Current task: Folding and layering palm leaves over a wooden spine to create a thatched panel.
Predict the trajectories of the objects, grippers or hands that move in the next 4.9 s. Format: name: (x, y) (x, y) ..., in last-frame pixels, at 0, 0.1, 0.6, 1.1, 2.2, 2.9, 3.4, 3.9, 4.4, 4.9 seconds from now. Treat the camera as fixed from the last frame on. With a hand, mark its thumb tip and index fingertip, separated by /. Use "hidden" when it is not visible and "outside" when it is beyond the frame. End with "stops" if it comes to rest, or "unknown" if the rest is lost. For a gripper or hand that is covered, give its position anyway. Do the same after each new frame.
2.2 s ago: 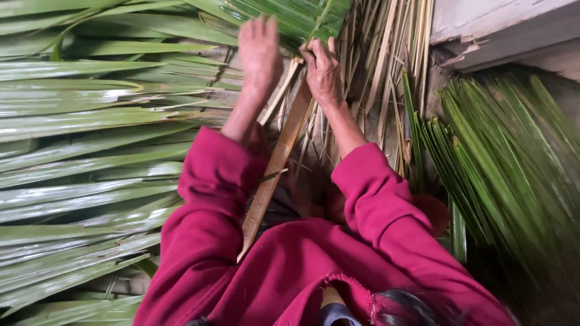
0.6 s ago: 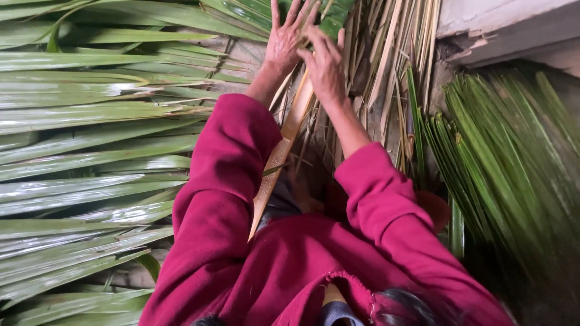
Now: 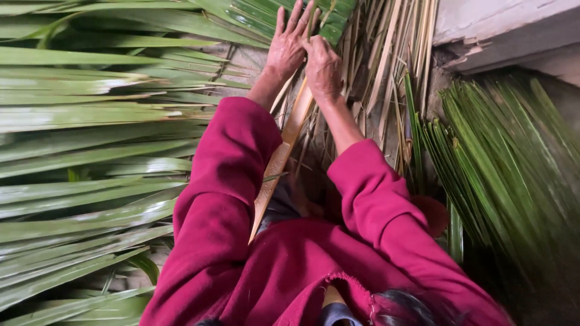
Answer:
wooden spine with thatched leaf panel: (292, 133) (293, 133) (291, 133) (288, 135) (286, 134) (280, 125) (274, 118) (274, 118) (281, 123) (283, 132)
thin green stitching strip: (314, 23) (316, 24) (308, 37) (306, 40) (320, 31) (295, 60) stops
left hand: (309, 37)/(318, 9) (313, 39)/(318, 7) (310, 36)/(320, 8) (312, 35)/(320, 6) (310, 30)/outside (280, 51)/(285, 15) (208, 109)/(203, 115) (188, 172)/(186, 171) (300, 80)/(309, 89) (294, 91)/(284, 92)
right hand: (309, 43)/(309, 43) (308, 44)/(309, 50) (294, 68)/(295, 71) (285, 77)/(288, 87) (280, 75)/(281, 75) (299, 109)/(301, 94) (329, 136)/(328, 132) (394, 136)/(404, 130) (400, 150)/(417, 137) (405, 146)/(413, 138)

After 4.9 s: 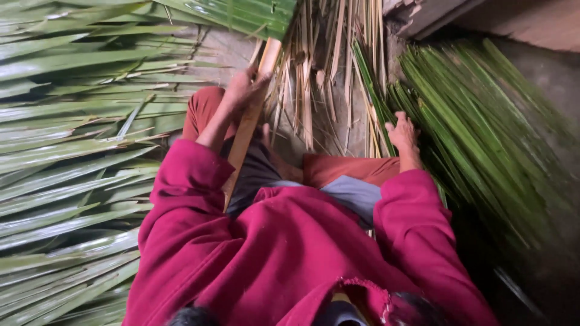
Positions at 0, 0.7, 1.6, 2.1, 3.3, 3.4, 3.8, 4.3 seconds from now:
wooden spine with thatched leaf panel: (252, 113) (264, 105) stops
layered green palm leaves: (412, 136) (340, 83) (349, 93) (358, 91) (348, 76) (346, 76) (342, 75) (332, 83)
single green palm leaf: hidden hidden (336, 119) (348, 125) (348, 120) (349, 121) (353, 122) (358, 132)
left hand: (267, 73)/(258, 76) (324, 81)/(326, 72) (320, 92)/(318, 82) (313, 108)/(317, 77) (323, 74)/(328, 70) (320, 67)/(327, 63) (320, 66)/(326, 71) (308, 69)/(307, 68)
right hand: (390, 124)/(398, 115) (340, 92)/(341, 73) (358, 86)/(360, 74) (366, 93)/(367, 78) (352, 72)/(356, 53) (357, 74)/(360, 55) (352, 79)/(352, 59) (345, 81)/(340, 66)

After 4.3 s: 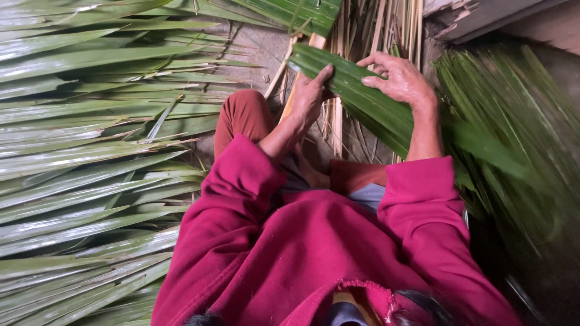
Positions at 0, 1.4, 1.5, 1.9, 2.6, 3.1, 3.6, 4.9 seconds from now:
wooden spine with thatched leaf panel: (291, 101) (291, 101) (291, 101) (291, 101) (291, 101) (291, 101) (291, 101) (296, 113)
layered green palm leaves: (352, 83) (308, 50) (304, 49) (301, 49) (300, 47) (300, 45) (297, 47) (282, 44)
left hand: (328, 68)/(326, 66) (261, 23)/(259, 26) (259, 24)/(258, 26) (260, 25)/(260, 30) (260, 23)/(260, 28) (259, 22)/(258, 26) (259, 21)/(261, 25) (308, 52)/(307, 64)
right hand: (365, 81)/(361, 65) (333, 57)/(338, 64) (330, 57)/(337, 65) (327, 56)/(337, 62) (321, 45)/(336, 58) (321, 45)/(335, 56) (318, 46)/(333, 60) (317, 51)/(331, 61)

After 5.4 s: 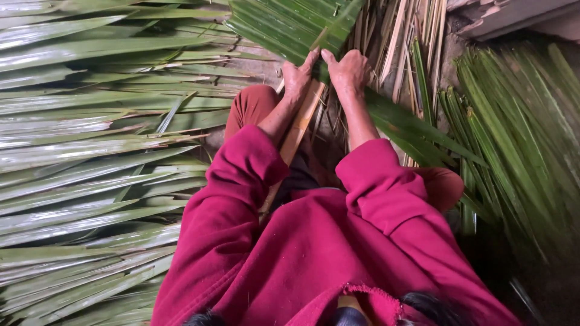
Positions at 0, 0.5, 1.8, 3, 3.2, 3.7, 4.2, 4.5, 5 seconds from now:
layered green palm leaves: (288, 42) (288, 45) (288, 35) (295, 40) (296, 35) (301, 29) (297, 29) stops
left hand: (315, 54)/(315, 55) (315, 55)/(316, 57) (267, 3)/(257, 2) (267, 13)/(276, 20) (269, 8)/(277, 17) outside/(281, 33) (270, 3)/(281, 17) outside/(272, 28) outside/(271, 14)
right hand: (324, 53)/(342, 69) (329, 57)/(342, 72) (331, 58)/(339, 60) (347, 42)/(346, 39) (347, 42)/(349, 36) (350, 37)/(351, 31) (347, 34)/(356, 24) (343, 30)/(343, 29) (335, 32)/(336, 31)

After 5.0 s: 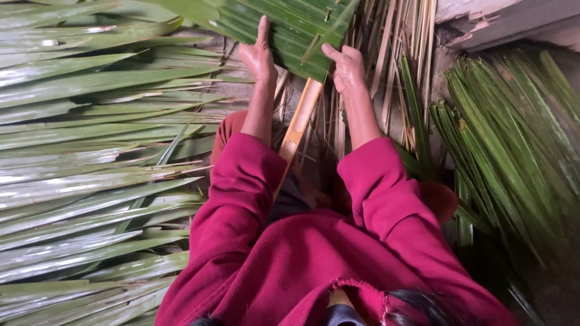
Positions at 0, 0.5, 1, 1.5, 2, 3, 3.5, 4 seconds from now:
thin green stitching strip: (332, 29) (332, 29) (332, 29) (316, 7) (360, 29) (337, 67) (314, 68) (304, 58)
layered green palm leaves: (288, 51) (274, 40) (276, 43) (276, 42) (278, 38) (282, 37) stops
left hand: (265, 20)/(266, 35) (301, 38)/(300, 58) (304, 43)/(298, 41) (306, 43)/(305, 55) (307, 37)/(307, 45) (312, 38)/(311, 41) (312, 33)/(311, 37) (313, 34)/(315, 45)
right hand: (327, 49)/(328, 48) (327, 49)/(326, 46) (324, 49)/(326, 50) outside (336, 15)/(335, 19) (330, 32)/(330, 35) (329, 26)/(331, 25) (337, 58)/(346, 38)

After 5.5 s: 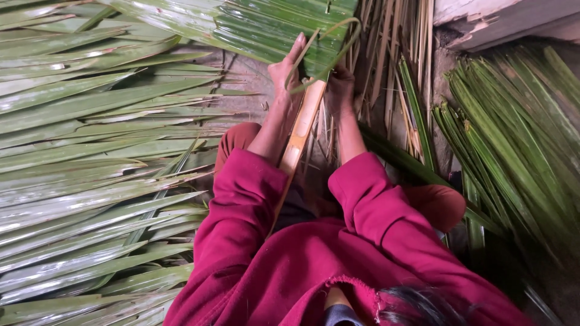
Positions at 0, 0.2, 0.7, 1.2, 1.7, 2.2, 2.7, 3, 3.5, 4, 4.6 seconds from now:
thin green stitching strip: (341, 53) (342, 57) (341, 56) (341, 58) (341, 70) (336, 42) (341, 81) (333, 43) (311, 29) stops
left hand: (301, 41)/(301, 43) (302, 42)/(304, 45) (302, 42)/(303, 45) (303, 46)/(301, 47) (300, 47)/(300, 53) (300, 48)/(299, 52) (297, 47)/(297, 56) (295, 46)/(296, 57) (294, 45)/(294, 55) stops
right hand: (330, 69)/(330, 63) (326, 69)/(328, 62) (321, 67)/(327, 58) (319, 68)/(327, 55) (310, 63)/(316, 61) (325, 59)/(324, 54) (362, 42)/(371, 31) (349, 20)/(344, 13) (321, 18)/(317, 7) (318, 16)/(317, 4) (320, 24)/(316, 16)

